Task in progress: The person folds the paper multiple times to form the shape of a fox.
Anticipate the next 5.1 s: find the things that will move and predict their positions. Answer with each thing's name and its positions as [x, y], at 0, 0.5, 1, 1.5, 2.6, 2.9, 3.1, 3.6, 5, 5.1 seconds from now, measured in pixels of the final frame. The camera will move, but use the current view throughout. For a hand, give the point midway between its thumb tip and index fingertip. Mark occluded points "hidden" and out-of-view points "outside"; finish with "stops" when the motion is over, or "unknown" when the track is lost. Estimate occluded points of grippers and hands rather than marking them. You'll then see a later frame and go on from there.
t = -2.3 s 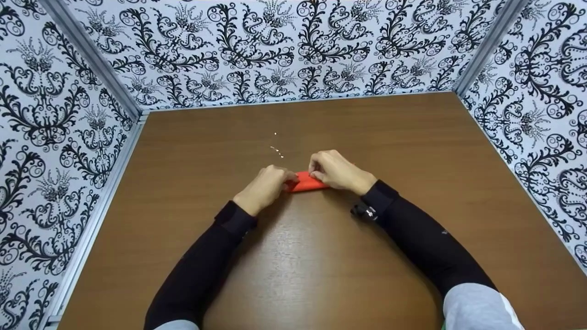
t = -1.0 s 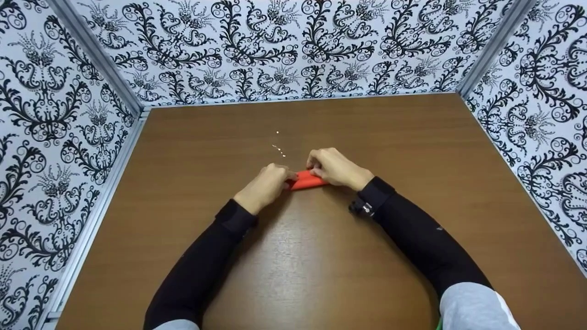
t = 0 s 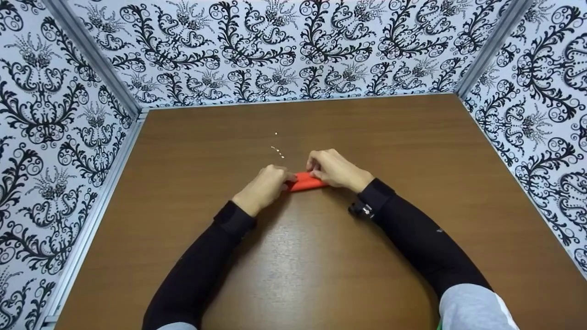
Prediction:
left hand: [294, 187] [294, 187] [302, 182] [310, 184] [308, 190] [308, 191] [309, 192] [303, 194] [296, 186] [300, 187]

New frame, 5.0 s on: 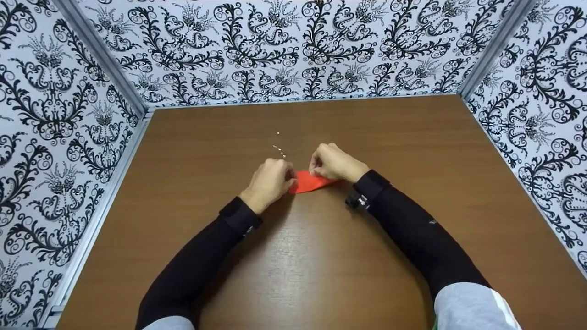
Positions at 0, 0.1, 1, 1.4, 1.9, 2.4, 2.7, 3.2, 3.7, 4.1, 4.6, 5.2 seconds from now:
left hand: [296, 184] [300, 185] [305, 192] [307, 191] [303, 192] [304, 192] [305, 193] [302, 193] [306, 191] stops
right hand: [315, 174] [315, 174] [314, 174] [316, 174] [318, 186] [314, 190] [316, 191] [322, 190] [330, 188] [341, 187] stops

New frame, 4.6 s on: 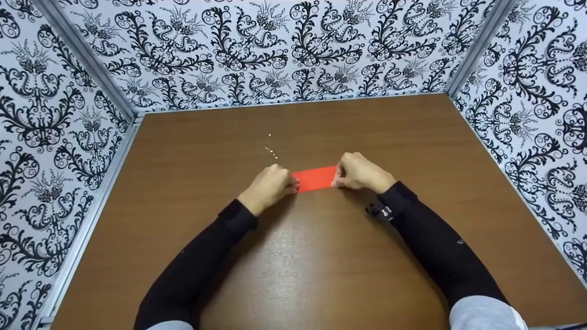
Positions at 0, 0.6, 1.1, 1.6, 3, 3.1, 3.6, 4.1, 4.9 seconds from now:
red origami paper: [306, 181] [306, 181] [307, 180] [307, 180] [306, 178] [306, 177] [305, 166] [309, 159] [310, 146]
left hand: [300, 192] [300, 192] [300, 193] [300, 193] [299, 189] [298, 184] [302, 159] [307, 157] [304, 150]
right hand: [336, 187] [336, 186] [341, 178] [344, 164] [343, 165] [343, 164] [342, 152] [342, 146] [339, 132]

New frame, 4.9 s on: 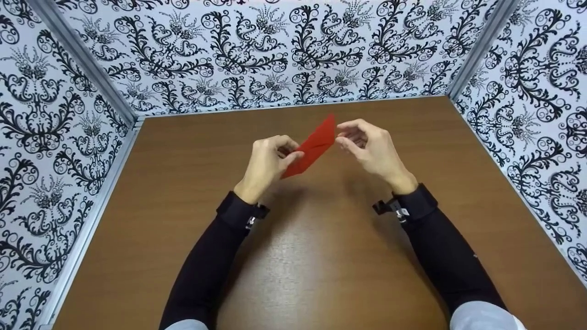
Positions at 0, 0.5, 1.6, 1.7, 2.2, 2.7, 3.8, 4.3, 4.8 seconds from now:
red origami paper: [310, 150] [314, 147] [316, 153] [316, 153] [318, 157] [315, 155] [301, 146] [301, 143] [300, 139]
left hand: [304, 155] [308, 154] [314, 158] [314, 160] [317, 164] [312, 161] [298, 145] stops
right hand: [340, 137] [330, 146] [328, 150] [328, 148] [331, 145] [325, 152] [311, 175] stops

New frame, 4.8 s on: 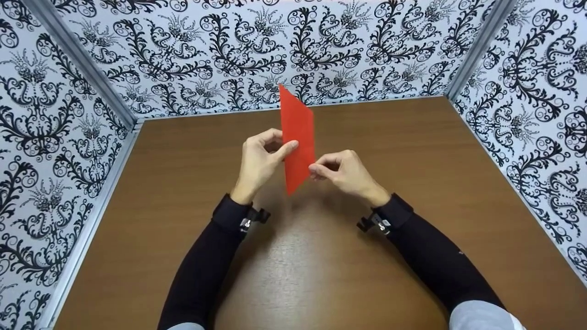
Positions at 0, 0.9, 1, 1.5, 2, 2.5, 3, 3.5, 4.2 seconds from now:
red origami paper: [299, 140] [304, 165] [305, 166] [308, 185] [310, 194] [311, 192] stops
left hand: [298, 144] [303, 165] [304, 168] [309, 184] [311, 190] [311, 189] [313, 191] [311, 198] [311, 204]
right hand: [311, 174] [323, 148] [326, 146] [329, 158] [337, 178] [342, 182] [343, 180] [341, 179] [348, 181]

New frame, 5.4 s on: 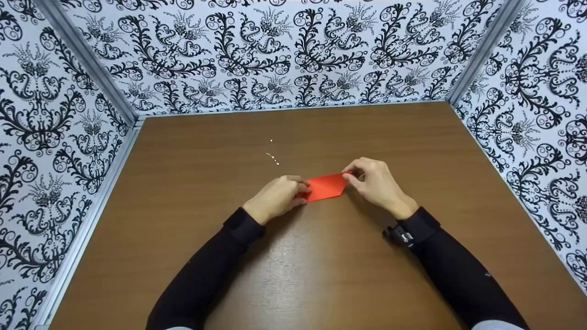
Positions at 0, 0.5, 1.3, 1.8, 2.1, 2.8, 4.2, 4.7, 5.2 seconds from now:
right hand: [345, 178] [340, 186] [333, 199] [329, 207] [329, 210] [327, 211] [327, 213] [323, 210] [324, 182]

